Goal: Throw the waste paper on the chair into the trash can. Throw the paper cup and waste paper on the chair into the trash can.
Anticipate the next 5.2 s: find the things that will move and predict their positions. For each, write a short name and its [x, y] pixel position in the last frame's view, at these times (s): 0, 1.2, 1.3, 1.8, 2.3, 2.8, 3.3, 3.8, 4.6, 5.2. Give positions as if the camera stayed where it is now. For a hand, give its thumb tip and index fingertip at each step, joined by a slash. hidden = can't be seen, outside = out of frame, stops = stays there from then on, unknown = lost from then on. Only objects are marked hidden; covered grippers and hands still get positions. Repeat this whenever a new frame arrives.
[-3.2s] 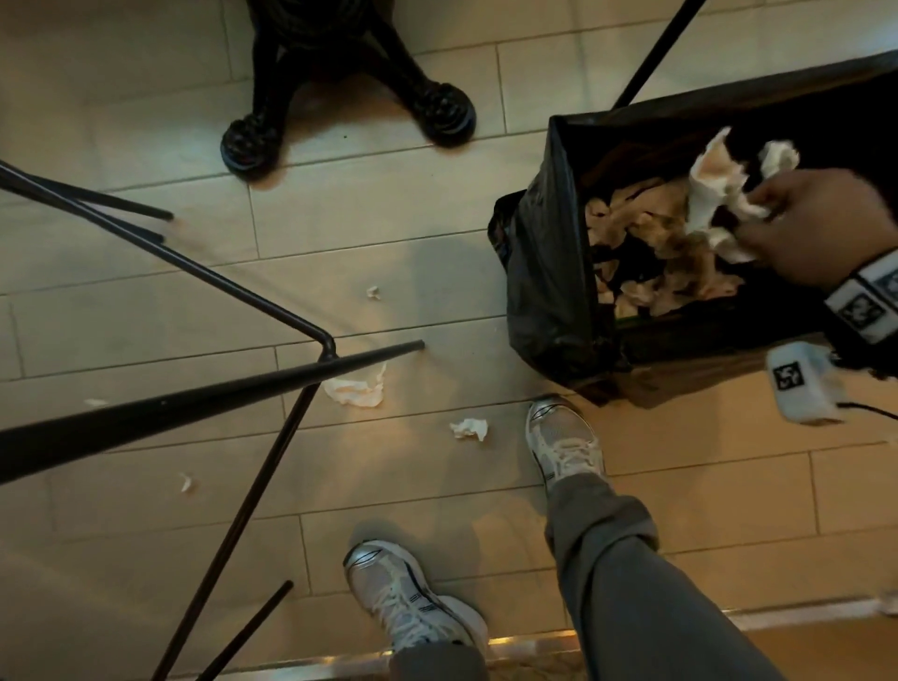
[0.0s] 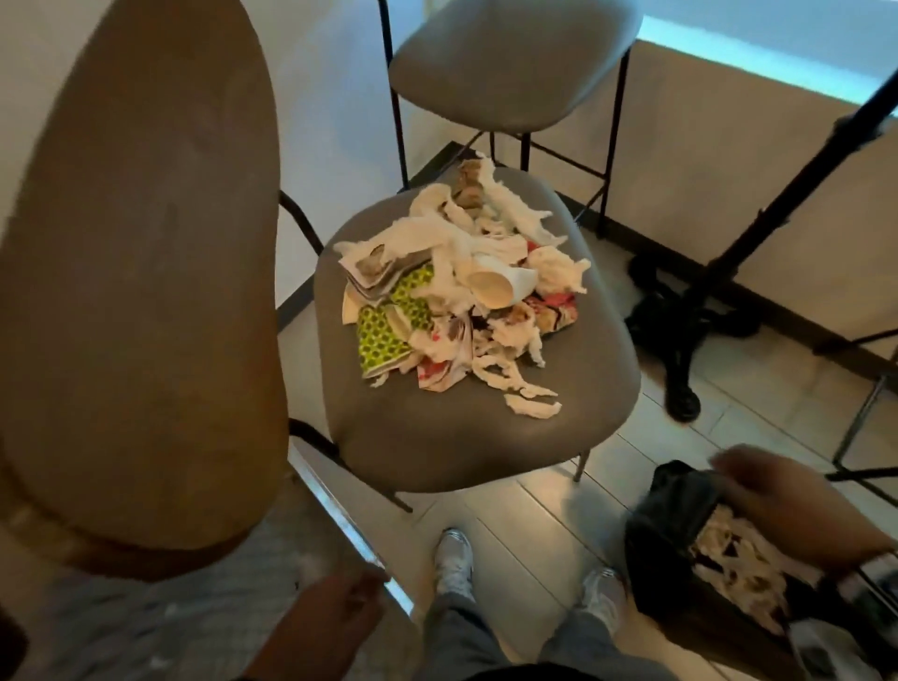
crumpled brown wrapper with tissue: [553, 302] [545, 321] [543, 320] [561, 328] [595, 353] [833, 423] outside outside hidden hidden
crumpled white tissue piece: [505, 358] [525, 370] [526, 367] [496, 365] [494, 372] [650, 385] [832, 576] hidden hidden hidden
white paper cup: [502, 284] [502, 284] [502, 284] [502, 284] [502, 284] [502, 284] [502, 284] [502, 284] [502, 284] [571, 301]
red and white paper wrapper: [443, 358] [443, 358] [443, 358] [443, 358] [443, 358] [443, 358] [443, 358] [443, 358] [443, 358] [460, 347]
left hand: [388, 612]/[396, 590] [521, 366]/[525, 348] [519, 363]/[521, 347] [502, 360]/[498, 338] [507, 372]/[504, 351] [705, 405]/[707, 381] [876, 590]/[893, 581] [819, 600]/[812, 541] [501, 442]/[497, 408] [477, 356]/[448, 318]
right hand: [683, 455]/[673, 444] [554, 339]/[548, 303] [556, 336]/[551, 299] [583, 341]/[576, 301] [619, 371]/[613, 328] [846, 458]/[860, 418] outside [887, 658]/[880, 655] [584, 334]/[593, 291] [547, 326]/[575, 287]

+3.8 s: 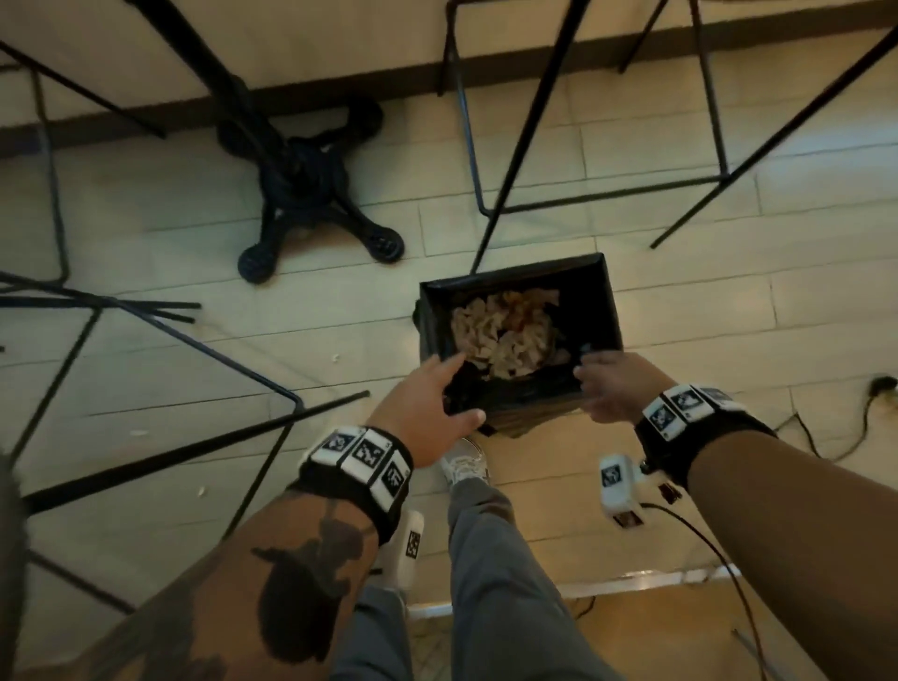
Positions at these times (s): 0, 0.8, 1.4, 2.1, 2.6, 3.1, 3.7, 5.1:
white paper cup: outside outside outside outside outside [8, 491] outside outside
left hand: [484, 411]/[461, 348] outside outside outside outside outside outside outside
right hand: [577, 373]/[579, 366] outside outside outside outside outside outside outside

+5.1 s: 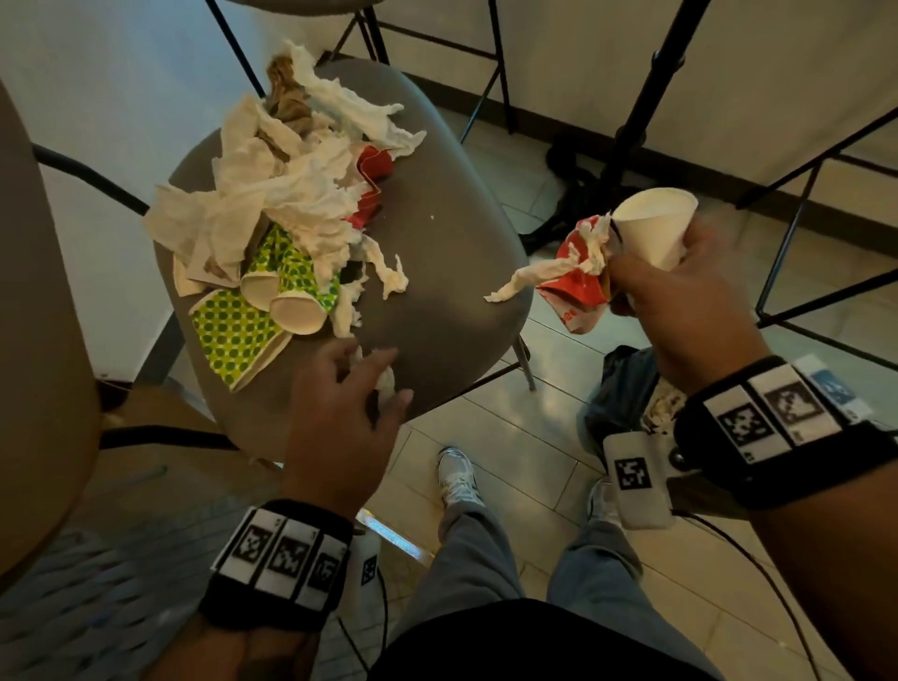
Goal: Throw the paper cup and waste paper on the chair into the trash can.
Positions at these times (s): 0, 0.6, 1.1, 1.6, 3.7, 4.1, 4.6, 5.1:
white paper cup: [654, 229] [702, 229] outside outside hidden hidden hidden hidden
red and white paper wrapper: [577, 277] [596, 281] [745, 346] [797, 466] hidden hidden [683, 440] [683, 440]
small twisted tissue strip: [382, 382] [327, 277] [695, 367] [890, 415] hidden hidden hidden hidden
left hand: [408, 395]/[392, 358] [366, 244]/[357, 234] unknown
right hand: [594, 244]/[638, 216] [648, 249]/[679, 219] [865, 321]/outside [886, 450]/[893, 462] unknown

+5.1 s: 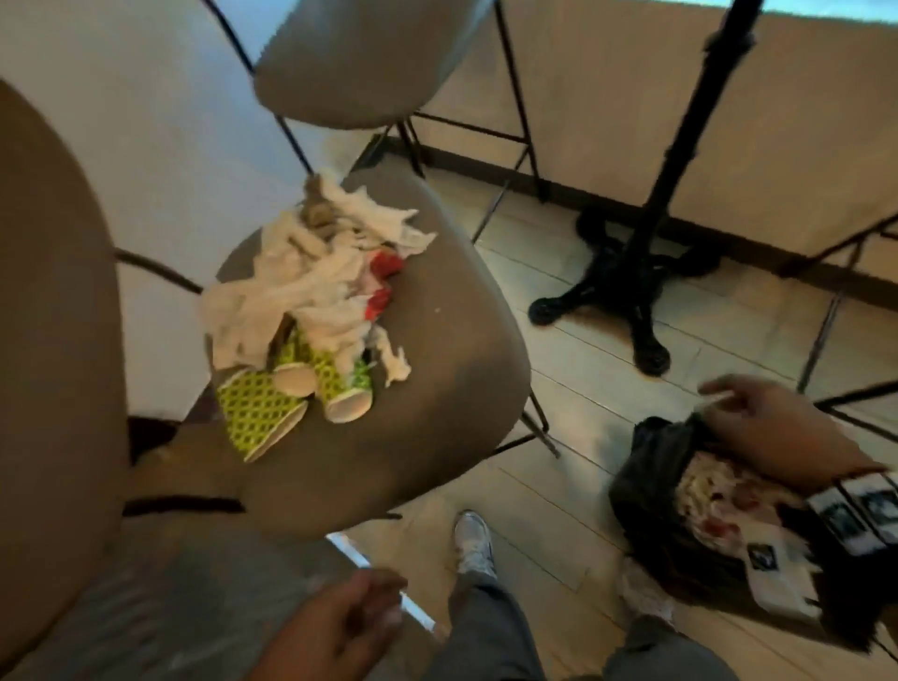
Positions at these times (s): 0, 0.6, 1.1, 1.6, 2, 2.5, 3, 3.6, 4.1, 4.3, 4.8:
green dotted paper cup: [342, 385] [342, 385] [352, 362] [342, 397] [367, 416] [680, 469] [696, 510] [694, 485] stops
long twisted white tissue: [337, 312] [337, 312] [331, 295] [340, 265] [438, 291] outside [850, 576] [812, 536] hidden hidden hidden
red wrapper with white tissue: [379, 284] [379, 284] [379, 284] [379, 284] [379, 284] [379, 284] [379, 284] [379, 284] [379, 284] [379, 284] [364, 303]

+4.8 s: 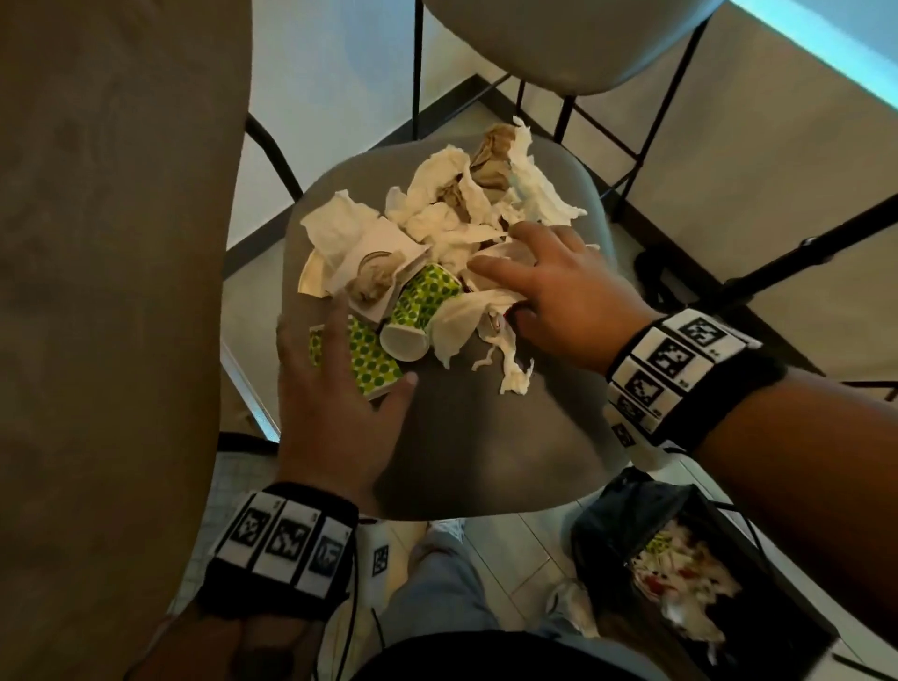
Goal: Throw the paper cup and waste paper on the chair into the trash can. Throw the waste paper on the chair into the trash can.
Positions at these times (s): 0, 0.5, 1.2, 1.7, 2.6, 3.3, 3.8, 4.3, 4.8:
flattened green dotted paper cup: [359, 357] [373, 365] [362, 379] [700, 482] [654, 559] stops
red wrapper with white tissue: [491, 288] [497, 302] [542, 288] [846, 536] [696, 588] stops
green dotted cup with paper napkin: [420, 305] [420, 305] [420, 305] [420, 305] [420, 305] [420, 305] [434, 303] [457, 333] [450, 351]
long ragged white tissue: [537, 185] [537, 185] [537, 185] [537, 185] [537, 185] [537, 185] [537, 187] [546, 238] [562, 252]
left hand: [415, 379]/[340, 293] [416, 383]/[361, 324] [427, 414]/[361, 356] [863, 606]/[841, 503] [754, 637]/[723, 562] [753, 571]/[750, 530] [462, 337]/[421, 269] [450, 344]/[436, 297] [431, 343]/[430, 311]
right hand: [505, 310]/[472, 255] [513, 302]/[496, 261] [587, 290]/[573, 252] outside [775, 643]/[754, 650] [762, 503]/[754, 491] [535, 225]/[551, 140] [539, 247]/[529, 235] [548, 253]/[558, 261]

